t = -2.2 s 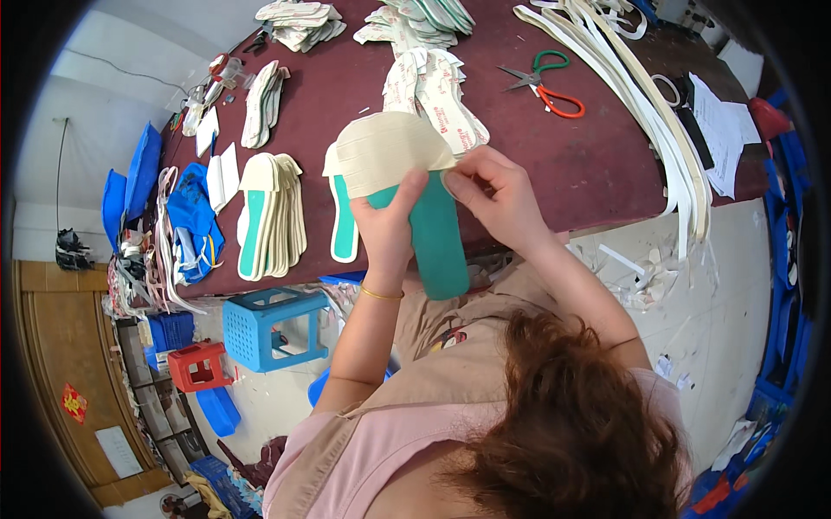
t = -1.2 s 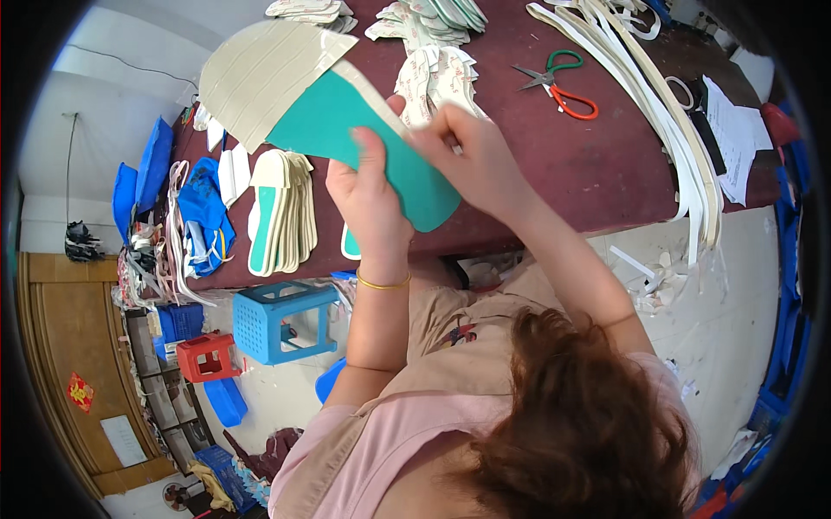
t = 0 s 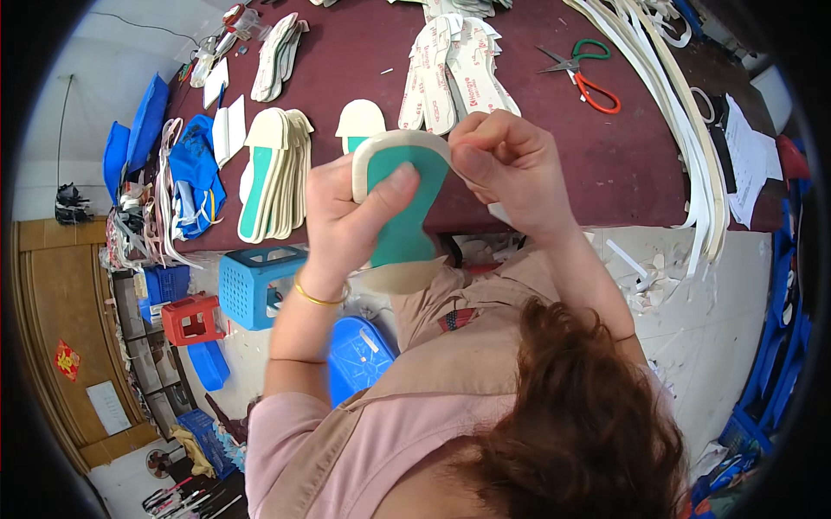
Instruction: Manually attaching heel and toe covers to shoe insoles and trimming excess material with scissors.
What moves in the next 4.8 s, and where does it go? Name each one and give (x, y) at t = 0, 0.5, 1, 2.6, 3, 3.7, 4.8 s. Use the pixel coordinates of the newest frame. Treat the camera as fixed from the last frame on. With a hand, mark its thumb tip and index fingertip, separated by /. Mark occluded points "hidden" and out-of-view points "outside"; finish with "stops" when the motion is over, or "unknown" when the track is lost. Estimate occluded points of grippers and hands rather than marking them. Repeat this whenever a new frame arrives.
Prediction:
green insole with cream toe cover: (403, 214) (405, 204) (383, 174) (364, 170) (363, 174) (395, 165) (442, 157)
scissors with red and green handles: (580, 73) (580, 73) (580, 73) (473, 187) (615, 68) stops
cream edging strip: (449, 153) (425, 198) (476, 181) (531, 163) stops
left hand: (425, 183)/(430, 166) (358, 123)/(393, 131) (312, 150)/(399, 126) (352, 144)/(369, 125) (362, 164)/(355, 135) (412, 146)/(416, 129) (399, 124)/(437, 115)
right hand: (461, 158)/(465, 155) (424, 207)/(435, 206) (471, 172)/(478, 189) (473, 177)/(448, 193) (449, 162)/(465, 142) (431, 206)/(461, 218) (463, 131)/(442, 135)

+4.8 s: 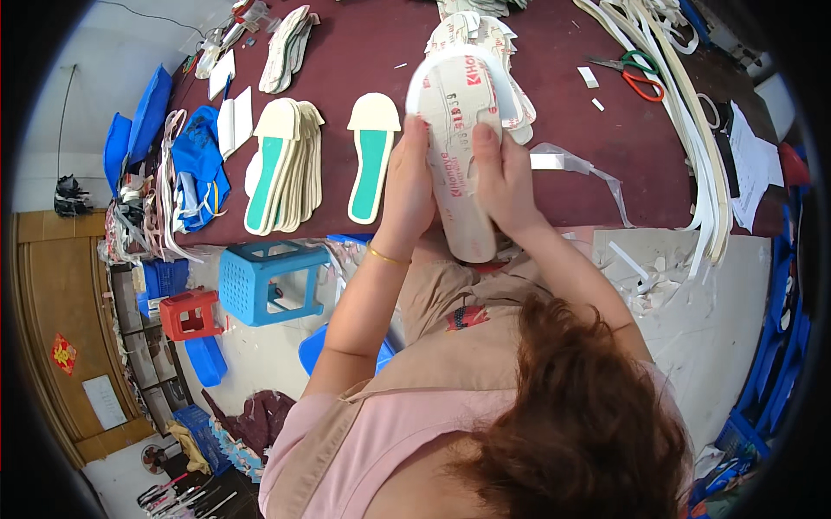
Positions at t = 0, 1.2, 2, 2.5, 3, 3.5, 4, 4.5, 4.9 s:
green insole with cream toe cover: (461, 153) (367, 157) stops
scissors with red and green handles: (630, 71) (630, 71) (630, 71) (630, 71) (628, 67) (587, 70) stops
cream edging strip: (548, 161) (413, 206) (429, 175) (519, 219) hidden hidden hidden hidden hidden
bunch of long cream strips: hidden hidden hidden hidden (628, 46) (630, 54) (652, 118) (528, 235) (520, 273)
left hand: (418, 119)/(453, 111) (378, 168)/(431, 165) (391, 124)/(400, 114) (425, 155)/(437, 146) (487, 187)/(487, 182) (493, 197)/(493, 191) (587, 191)/(584, 165) (417, 229)/(436, 233) (376, 292)/(390, 293)
right hand: (485, 128)/(461, 131) (427, 209)/(428, 214) (585, 238)/(589, 229) (563, 237)/(568, 250) (636, 91)/(640, 79) (630, 66)/(643, 67) (635, 130)/(652, 113) (638, 196)/(647, 192) (680, 233)/(690, 202)

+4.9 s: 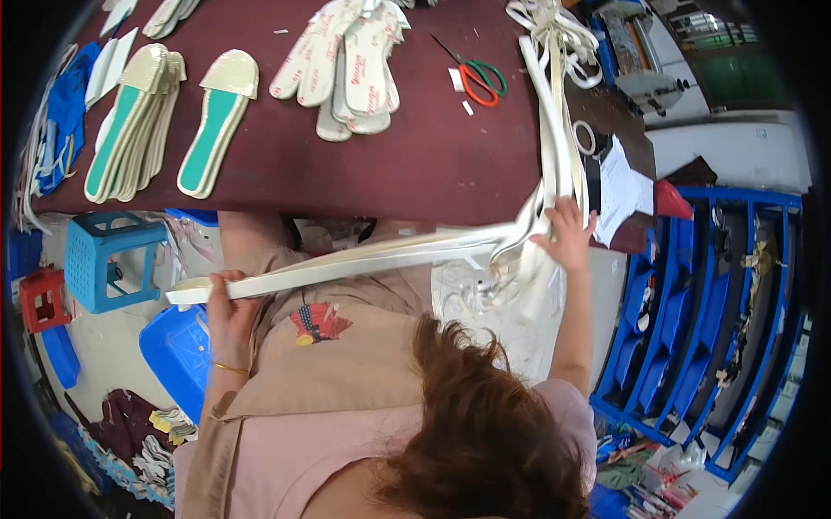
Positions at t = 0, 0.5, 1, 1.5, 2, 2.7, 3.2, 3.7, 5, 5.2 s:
scissors with red and green handles: (473, 74) (473, 74) (473, 74) (463, 70) (428, 222) (359, 247) (361, 261) (355, 254) (362, 244) (374, 229)
bunch of long cream strips: (357, 262) (344, 261) (246, 293) (257, 272) (273, 250) (289, 242) (279, 231) (279, 228) (297, 240) (261, 276)
left hand: (208, 273)/(222, 274) (176, 301)/(184, 298) (156, 346)/(168, 343) (320, 268)/(314, 253) (317, 242)/(306, 224) (297, 267)/(292, 238) (302, 226)/(302, 208) (303, 222)/(300, 209) (322, 246)/(309, 231) (306, 264)/(303, 259)
right hand: (534, 240)/(548, 213) (516, 210)/(508, 195) (527, 151)/(526, 141) (467, 89)/(472, 72) (442, 202)/(416, 191) (362, 260)/(355, 247) (364, 287)/(361, 252) (357, 283)/(355, 247) (353, 246)/(354, 254) (368, 229)/(367, 237)

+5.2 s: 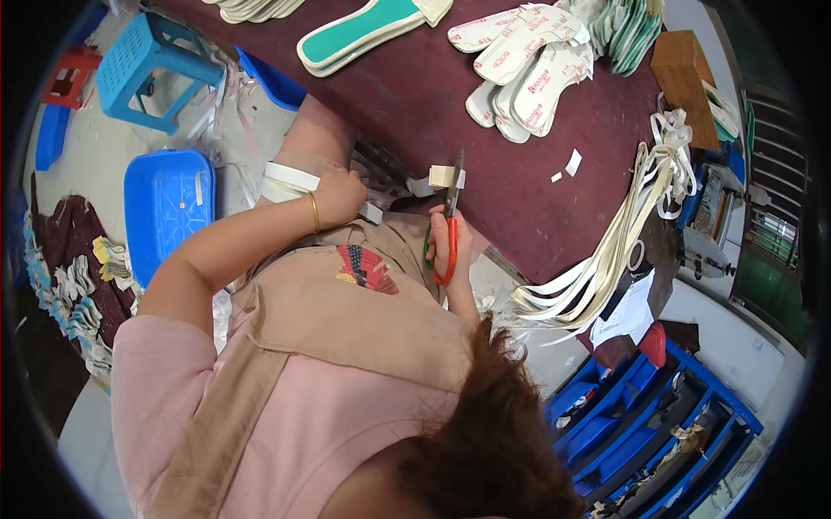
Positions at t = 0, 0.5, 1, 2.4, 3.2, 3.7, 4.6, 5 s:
scissors with red and green handles: (449, 218) (437, 232) (421, 211) (411, 221) (600, 198) stops
bunch of long cream strips: (305, 186) (354, 183) (357, 152) (371, 157) (344, 201) (288, 173) (314, 189) (314, 189)
cream edging strip: hidden hidden hidden hidden hidden hidden (312, 140) (360, 165)
left hand: (352, 201)/(351, 195) (363, 198)/(368, 185) (381, 171)/(376, 161) (394, 188)/(380, 149) (323, 150)/(326, 147) (251, 133)/(265, 137) (277, 152)/(280, 150) (296, 67)/(312, 49)
right hand: (441, 213)/(431, 218) (420, 238)/(425, 226) (418, 217)/(397, 197) (394, 229)/(399, 222) (396, 159)/(405, 123) (327, 209)/(325, 178) (326, 161)/(326, 152) (420, 206)/(422, 196)

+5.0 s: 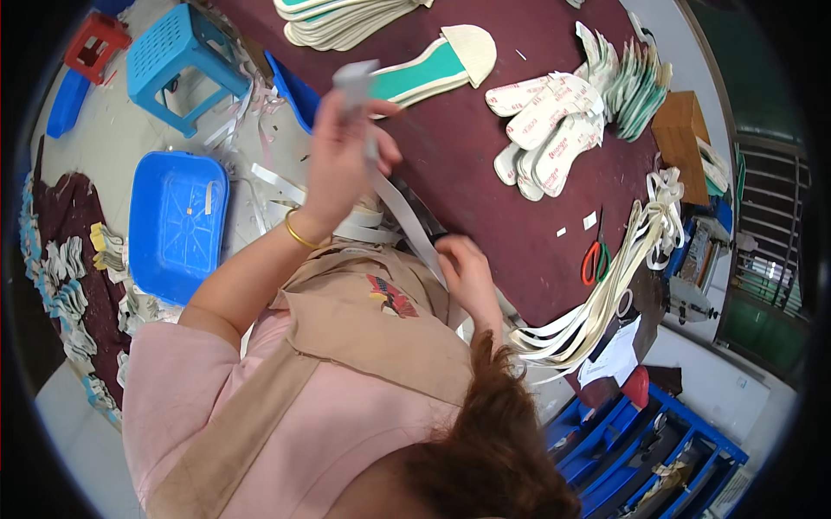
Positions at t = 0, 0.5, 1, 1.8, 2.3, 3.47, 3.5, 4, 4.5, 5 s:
green insole with cream toe cover: (525, 92) (525, 92) (525, 92) (525, 92) (531, 78) (519, 107) (510, 122) (493, 193) (513, 183) (532, 197)
cream edging strip: (400, 208) (502, 196) (553, 263) (462, 176) (477, 202) (480, 229) (484, 231) (504, 259) (517, 260) (527, 266)
left hand: (360, 109)/(374, 94) (500, 196)/(516, 189) (507, 192)/(508, 192) (461, 124)/(477, 131) (538, 90)/(513, 79) (539, 85)/(550, 96) (530, 87)/(543, 103) (527, 175)/(524, 183) (545, 162)/(540, 165) (562, 184)/(563, 182)
right hand: (442, 248)/(444, 239) (510, 207)/(508, 208) (599, 364)/(590, 366) (561, 289)/(563, 278) (529, 181)/(521, 171) (535, 199)/(533, 190) (541, 199)/(540, 189) (545, 196)/(540, 187) (574, 198)/(564, 182) (564, 196)/(570, 177)

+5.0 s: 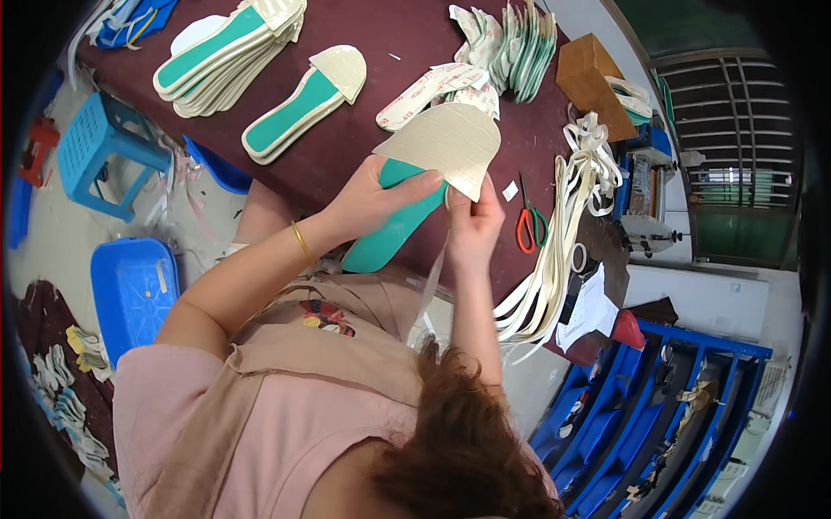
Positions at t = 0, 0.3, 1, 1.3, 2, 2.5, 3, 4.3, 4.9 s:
green insole with cream toe cover: (418, 192) (429, 169) (434, 83) (390, 79) (362, 166) (412, 193) (445, 159) (358, 135) (368, 169)
scissors with red and green handles: (528, 218) (528, 218) (528, 218) (528, 218) (528, 218) (528, 218) (528, 218) (407, 244) (501, 195)
cream edging strip: (439, 259) (447, 191) (446, 152) (452, 174) (483, 182) (456, 167) (480, 145) (388, 193) hidden
left hand: (438, 170)/(444, 167) (449, 147)/(453, 147) (432, 103)/(448, 110) (397, 71)/(425, 91) (414, 180)/(375, 152) (455, 137)/(452, 151) (443, 113)/(472, 145) (335, 106)/(373, 116) (357, 124)/(389, 125)
right hand: (454, 181)/(459, 159) (435, 200)/(428, 213) (440, 159)/(443, 180) (423, 160)/(430, 154) (495, 188)/(501, 183) (454, 184)/(451, 186) (454, 158)/(450, 168) (422, 279)/(378, 226) (484, 194)/(495, 192)

